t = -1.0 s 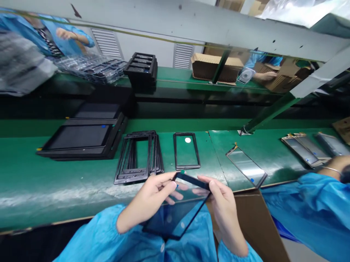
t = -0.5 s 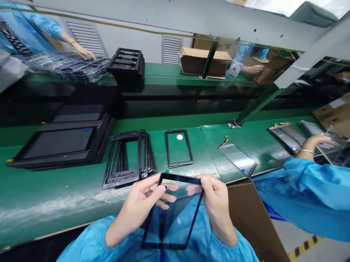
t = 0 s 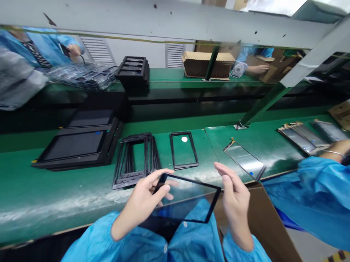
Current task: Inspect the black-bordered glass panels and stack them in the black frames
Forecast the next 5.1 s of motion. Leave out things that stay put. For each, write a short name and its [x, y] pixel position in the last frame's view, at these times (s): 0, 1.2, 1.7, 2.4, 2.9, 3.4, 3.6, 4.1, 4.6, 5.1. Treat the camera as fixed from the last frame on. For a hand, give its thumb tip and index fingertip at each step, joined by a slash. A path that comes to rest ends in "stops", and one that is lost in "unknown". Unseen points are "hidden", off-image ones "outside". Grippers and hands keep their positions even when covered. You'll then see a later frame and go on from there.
black-bordered glass panel: [185, 199] [195, 167] [160, 176] [93, 97] [101, 99] stops
black-bordered glass panel: [244, 160] [244, 160] [244, 160] [244, 160] [244, 160] [231, 171] [232, 186] [210, 234] [167, 229] [167, 228]
black plastic frame: [132, 160] [132, 160] [132, 160] [132, 160] [132, 160] [132, 160] [131, 160] [167, 183] [176, 186] [178, 191]
left hand: [171, 183]/[174, 171] [165, 184]/[153, 148] [131, 158]/[130, 141] [76, 86]/[75, 87] [96, 91]/[94, 90] [120, 134]/[119, 132] [123, 141]/[122, 137] [153, 164]/[155, 151] [161, 174]/[163, 160] [162, 176]/[166, 163]
right hand: [221, 175]/[212, 170] [218, 169]/[217, 165] [181, 160]/[180, 158] unknown

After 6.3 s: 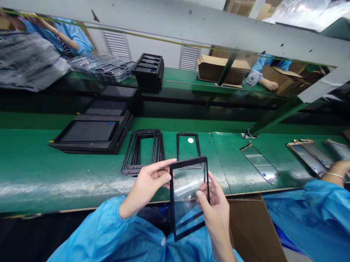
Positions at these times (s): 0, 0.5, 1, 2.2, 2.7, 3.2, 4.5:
black-bordered glass panel: [190, 198] [188, 194] [195, 206] [199, 191] [203, 189] [195, 199] [209, 211]
black plastic frame: [189, 196] [189, 195] [188, 206] [189, 193] [190, 192] [186, 201] [198, 212]
left hand: [174, 174]/[175, 160] [174, 173]/[175, 159] [174, 182]/[177, 171] [169, 173]/[171, 168] [168, 174]/[167, 172] [182, 182]/[187, 181] [187, 203]/[196, 178]
right hand: [198, 189]/[207, 172] [198, 188]/[208, 172] [213, 177]/[208, 169] [223, 182]/[214, 186] [226, 182]/[216, 185] [215, 189]/[212, 185] [196, 188]/[192, 192]

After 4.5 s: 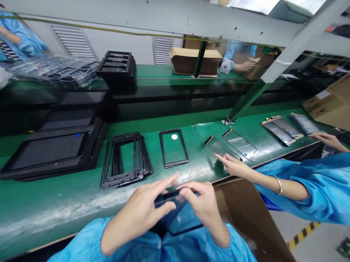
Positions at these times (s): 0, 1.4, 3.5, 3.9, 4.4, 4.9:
black-bordered glass panel: [178, 211] [130, 178] [17, 153] stops
black plastic frame: [178, 211] [130, 178] [17, 153] stops
black-bordered glass panel: [223, 154] [223, 154] [210, 172] stops
bunch of black plastic frames: [124, 159] [124, 159] [123, 161] [85, 125] [120, 170] [126, 157]
left hand: [173, 202]/[179, 175] [115, 184]/[119, 168] [131, 183]/[134, 176] [80, 153]/[87, 146] [122, 142]/[117, 149] [110, 143]/[108, 140]
right hand: [178, 186]/[175, 190] [182, 169]/[181, 161] [209, 189]/[207, 181] [211, 189]/[207, 180] [153, 179]/[155, 155] [133, 155]/[138, 142]

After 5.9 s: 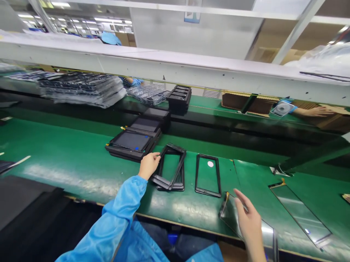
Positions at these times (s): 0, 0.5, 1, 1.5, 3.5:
black-bordered glass panel: [248, 226] [247, 235] [231, 224] [212, 211] [216, 231]
black plastic frame: [168, 165] [175, 155] [192, 184] [196, 210] [210, 222]
left hand: [162, 157]/[160, 155] [169, 152]/[164, 154] [182, 175]/[176, 174] [189, 184]/[191, 180] [197, 195]/[200, 183]
right hand: [234, 198]/[233, 192] [259, 258]/[248, 234] unknown

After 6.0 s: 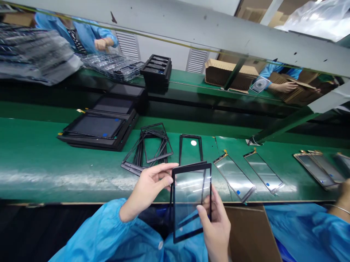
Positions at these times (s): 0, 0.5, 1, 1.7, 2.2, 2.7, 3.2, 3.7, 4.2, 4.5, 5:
black-bordered glass panel: [192, 202] [189, 199] [189, 197] [193, 211] [196, 209] [196, 198] [198, 202] [194, 211] [189, 214] [195, 214] [193, 203]
black plastic frame: [189, 198] [188, 198] [187, 195] [193, 211] [196, 209] [196, 198] [198, 202] [194, 211] [189, 214] [195, 214] [193, 203]
left hand: [177, 178]/[178, 166] [174, 174]/[175, 161] [175, 173]/[176, 161] [172, 185]/[175, 172] [182, 200]/[195, 175] [172, 177]/[168, 169] [172, 177]/[173, 160] [187, 193]/[199, 190] [184, 180]/[183, 176] [178, 180]/[180, 175] [174, 180]/[174, 172]
right hand: [199, 204]/[209, 187] [199, 201]/[208, 184] [198, 202]/[209, 184] [210, 182]/[208, 178] [195, 187]/[195, 178] [224, 186]/[214, 195] [221, 194]/[216, 189] [208, 195]/[202, 187] [214, 183]/[198, 185] [216, 185]/[202, 196] [227, 187]/[215, 180]

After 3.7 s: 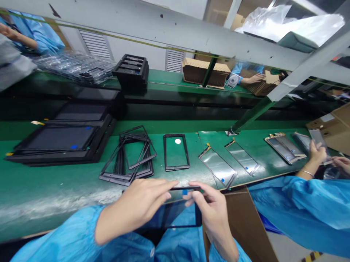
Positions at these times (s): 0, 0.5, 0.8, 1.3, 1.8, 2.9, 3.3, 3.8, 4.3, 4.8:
black-bordered glass panel: [170, 208] [165, 212] [171, 210] [171, 200] [167, 196] [67, 112] [72, 112] stops
black plastic frame: [170, 208] [165, 212] [171, 210] [171, 200] [167, 196] [67, 112] [72, 112] stops
black-bordered glass panel: [218, 167] [218, 167] [218, 167] [218, 167] [218, 167] [218, 167] [214, 178] [220, 184] [182, 207] [183, 206]
black plastic frame: [138, 147] [138, 147] [138, 147] [138, 147] [138, 147] [138, 147] [137, 149] [143, 141] [158, 176] [164, 177]
left hand: [170, 192]/[182, 186] [165, 180]/[166, 176] [160, 181]/[163, 176] [157, 182]/[157, 173] [148, 181]/[150, 166] [99, 124]/[96, 118] [124, 132]/[122, 128] [126, 123]/[127, 119] [149, 165]/[152, 151] [149, 173]/[156, 164]
right hand: [191, 189]/[185, 183] [196, 176]/[182, 181] [196, 178]/[186, 191] [209, 178]/[198, 173] [201, 181]/[200, 179] [209, 172]/[210, 165] [199, 196]/[203, 182] [229, 191]/[229, 180] [190, 184]/[192, 169] [192, 183]/[192, 168]

